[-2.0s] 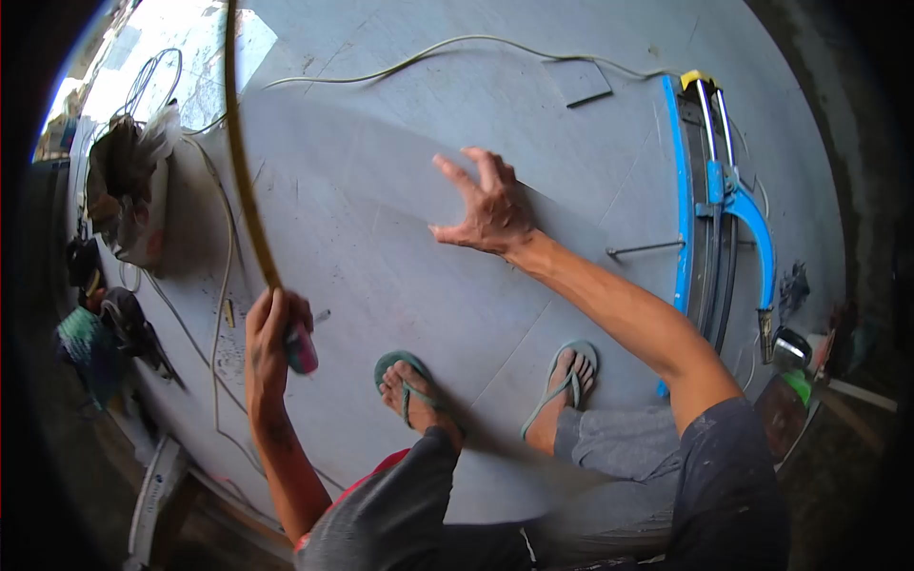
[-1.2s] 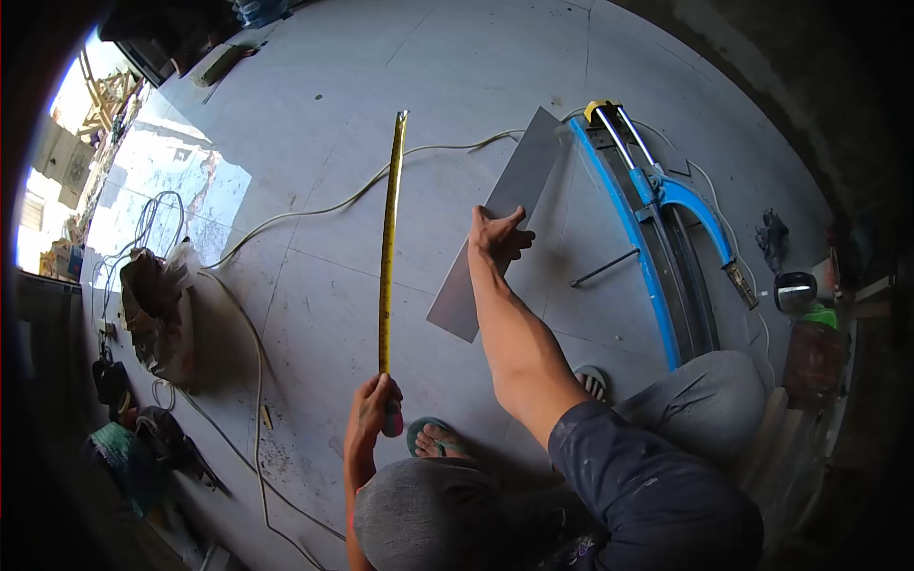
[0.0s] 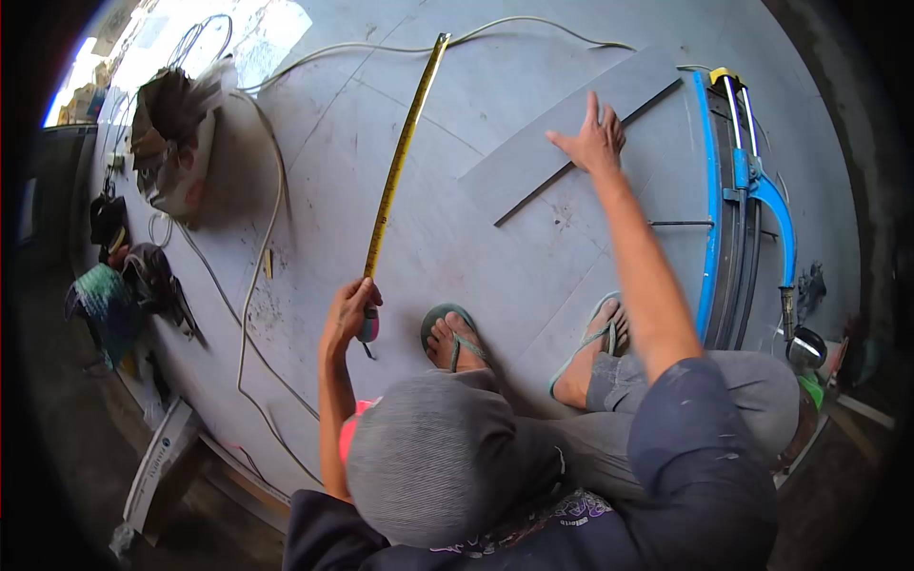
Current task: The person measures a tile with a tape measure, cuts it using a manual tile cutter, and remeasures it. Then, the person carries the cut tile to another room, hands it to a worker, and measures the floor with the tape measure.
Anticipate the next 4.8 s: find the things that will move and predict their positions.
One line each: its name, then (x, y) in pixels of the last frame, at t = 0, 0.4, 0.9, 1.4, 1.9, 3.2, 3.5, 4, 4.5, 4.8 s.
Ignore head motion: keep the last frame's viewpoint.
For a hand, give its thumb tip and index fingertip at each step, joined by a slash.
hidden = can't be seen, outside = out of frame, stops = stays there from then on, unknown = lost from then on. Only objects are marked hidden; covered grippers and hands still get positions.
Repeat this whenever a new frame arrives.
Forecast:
tape measure with yellow blade: (368, 323) (353, 307) (335, 291) (338, 265) (334, 265) (358, 269) (358, 266) (355, 266) (362, 247) (368, 242)
long grey tile strip: (571, 131) (569, 137) (528, 162) (521, 169) stops
left hand: (369, 279)/(377, 299) (380, 268)/(382, 288) (367, 250)/(366, 268) (372, 240)/(368, 255) (370, 239)/(368, 255) (387, 215)/(384, 243) (391, 228)/(387, 241) (391, 221)/(386, 243) (389, 206)/(388, 217) (394, 204)/(393, 207)
right hand: (550, 136)/(594, 90) (575, 159)/(549, 101) (526, 183)/(520, 129) (583, 134)/(569, 110) (572, 136)/(568, 131) (575, 130)/(568, 121) (573, 126)/(572, 120) (570, 120)/(569, 115) (573, 117)/(561, 106) (580, 115)/(569, 105)

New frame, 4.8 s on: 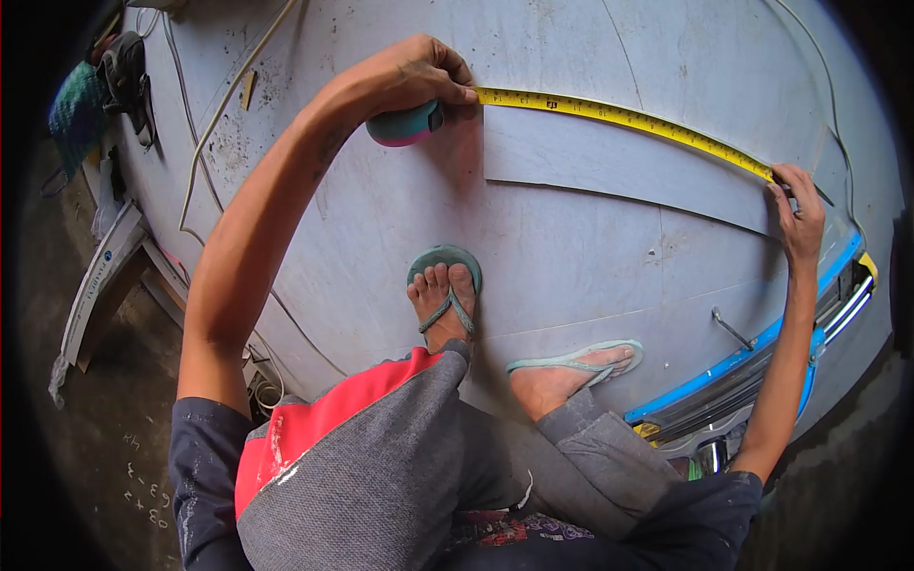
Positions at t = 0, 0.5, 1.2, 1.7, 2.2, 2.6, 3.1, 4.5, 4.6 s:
tape measure with yellow blade: (404, 124) (412, 137) (412, 144) (417, 148) (450, 132) (471, 130) (476, 128) (479, 147) (453, 215)
left hand: (478, 95)/(472, 93) (488, 99)/(480, 99) (486, 100)/(480, 100) (482, 99)/(474, 101) (484, 100)/(474, 109) (487, 101)/(479, 108) (485, 100)/(478, 109) (491, 108)/(483, 114) (485, 167)/(478, 174)
right hand: (777, 184)/(779, 165) (780, 184)/(781, 167) (780, 188)/(782, 168) (779, 186)/(781, 168) (776, 186)/(781, 171) (773, 191)/(781, 174) (774, 187)/(781, 169) (780, 215)/(790, 202) (755, 255)/(765, 244)

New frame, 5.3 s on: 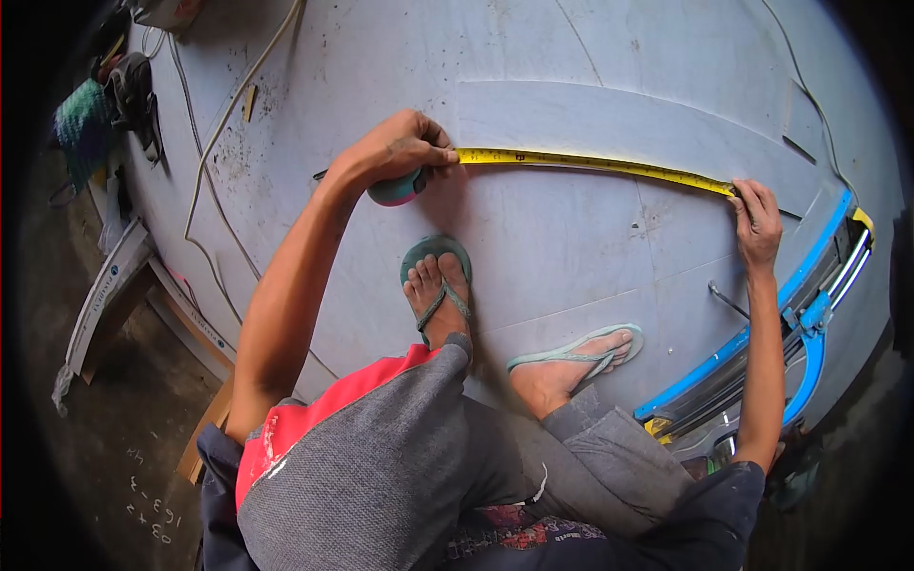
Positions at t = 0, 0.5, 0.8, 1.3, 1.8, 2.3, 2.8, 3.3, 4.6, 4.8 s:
tape measure with yellow blade: (398, 186) (400, 192) (398, 192) (399, 197) (467, 158) (501, 143) (525, 143) (534, 148) (644, 246) (645, 222)
left hand: (455, 158)/(449, 162) (454, 162)/(450, 161) (452, 159)/(447, 159) (446, 156)/(442, 163) (453, 151)/(446, 162) (454, 149)/(448, 157) (451, 150)/(445, 161) (457, 151)/(449, 162) (469, 184)/(455, 190) (456, 159)/(441, 169)
right hand: (737, 198)/(739, 180) (738, 199)/(740, 179) (743, 197)/(742, 177) (744, 198)/(743, 178) (750, 195)/(752, 178) (748, 194)/(752, 177) (748, 195)/(753, 182) (747, 198)/(752, 188) (770, 204)/(779, 194) (771, 164)/(778, 147)

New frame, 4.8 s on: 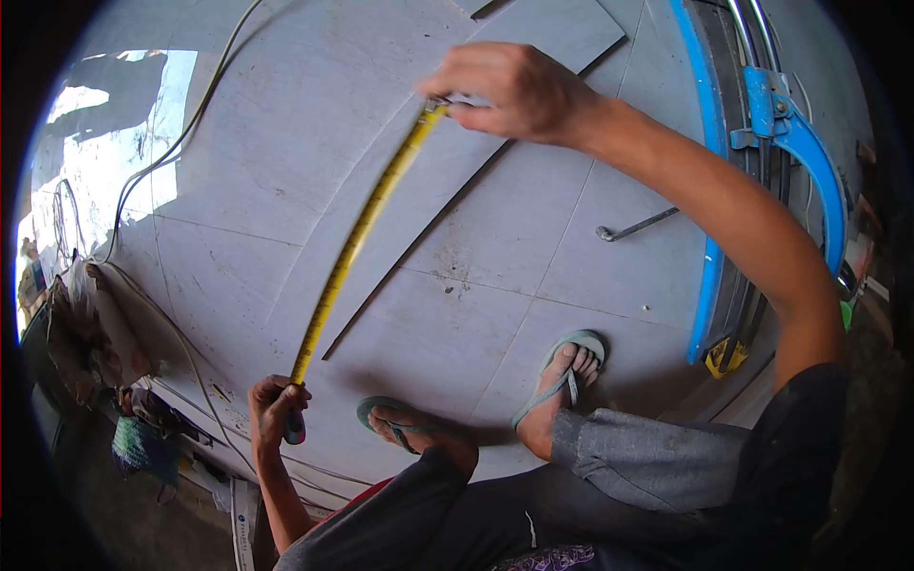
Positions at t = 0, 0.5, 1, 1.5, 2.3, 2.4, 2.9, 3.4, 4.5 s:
tape measure with yellow blade: (293, 424) (250, 392) (266, 408) (313, 438) (352, 366) stops
long grey tile strip: (421, 164) (439, 139) (438, 135) (478, 133) hidden hidden hidden (691, 202) (501, 55)
left hand: (296, 384)/(298, 392) (217, 348)/(231, 339) (222, 380)/(239, 352) (295, 409)/(269, 388) (343, 378)/(300, 374) (257, 538)/(197, 554) unknown
right hand: (458, 106)/(429, 92) (534, 117)/(465, 30) (539, 121)/(455, 46) (636, 190)/(564, 80) unknown

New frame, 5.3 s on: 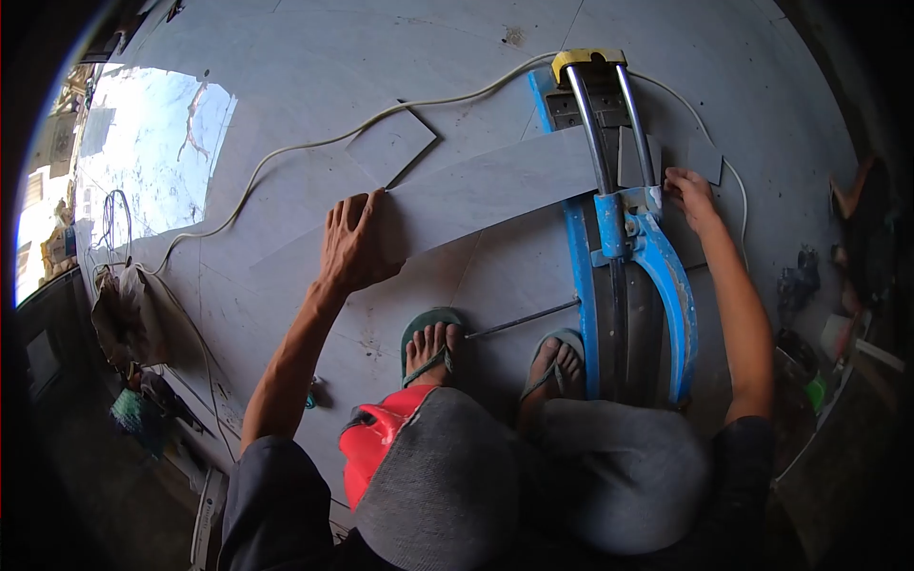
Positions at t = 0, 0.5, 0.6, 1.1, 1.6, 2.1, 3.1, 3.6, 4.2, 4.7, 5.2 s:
long grey tile strip: (443, 203) (469, 195) (469, 196) (471, 199) (473, 206) (489, 211) (498, 197) (524, 174) (579, 164) (581, 161) (573, 161)
small grey tile offcut: (638, 157) (643, 159) (651, 158) (688, 199) stops
left hand: (393, 255)/(383, 187) (413, 242)/(410, 177) (413, 244)/(411, 178) (411, 251)/(410, 179) (417, 249)/(419, 183) (433, 254)/(439, 184) (456, 231)/(462, 166) (488, 203)/(505, 138) (531, 192)/(551, 124) (519, 208)/(542, 124) (514, 202)/(534, 130)
right hand: (671, 166)/(668, 172) (657, 167)/(657, 165) (665, 167)/(661, 161) (704, 208)/(708, 208) (701, 204)/(709, 202) (700, 207)/(706, 202) (698, 205)/(708, 196) (667, 185)/(676, 135) (653, 187)/(648, 117) stops

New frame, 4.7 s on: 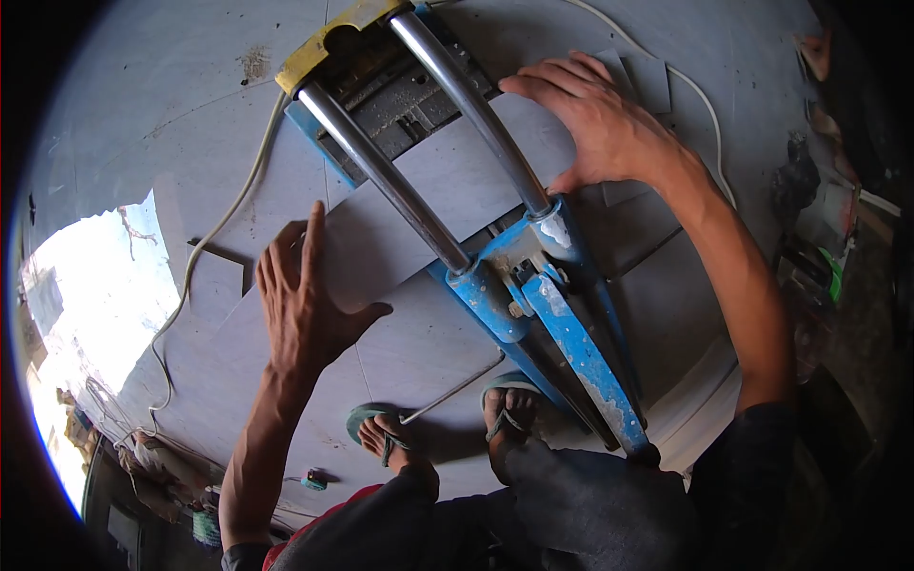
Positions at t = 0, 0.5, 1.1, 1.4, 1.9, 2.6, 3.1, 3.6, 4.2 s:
left hand: (370, 308)/(321, 207) (361, 302)/(321, 216) (361, 303)/(321, 216) (360, 303)/(323, 216) (358, 304)/(319, 220) (358, 316)/(313, 223) (338, 319)/(295, 242) stops
right hand: (558, 175)/(513, 85) (559, 171)/(509, 80) (556, 162)/(505, 74) (556, 161)/(505, 76) (556, 170)/(491, 78) (545, 175)/(507, 72) (554, 167)/(492, 78) stops

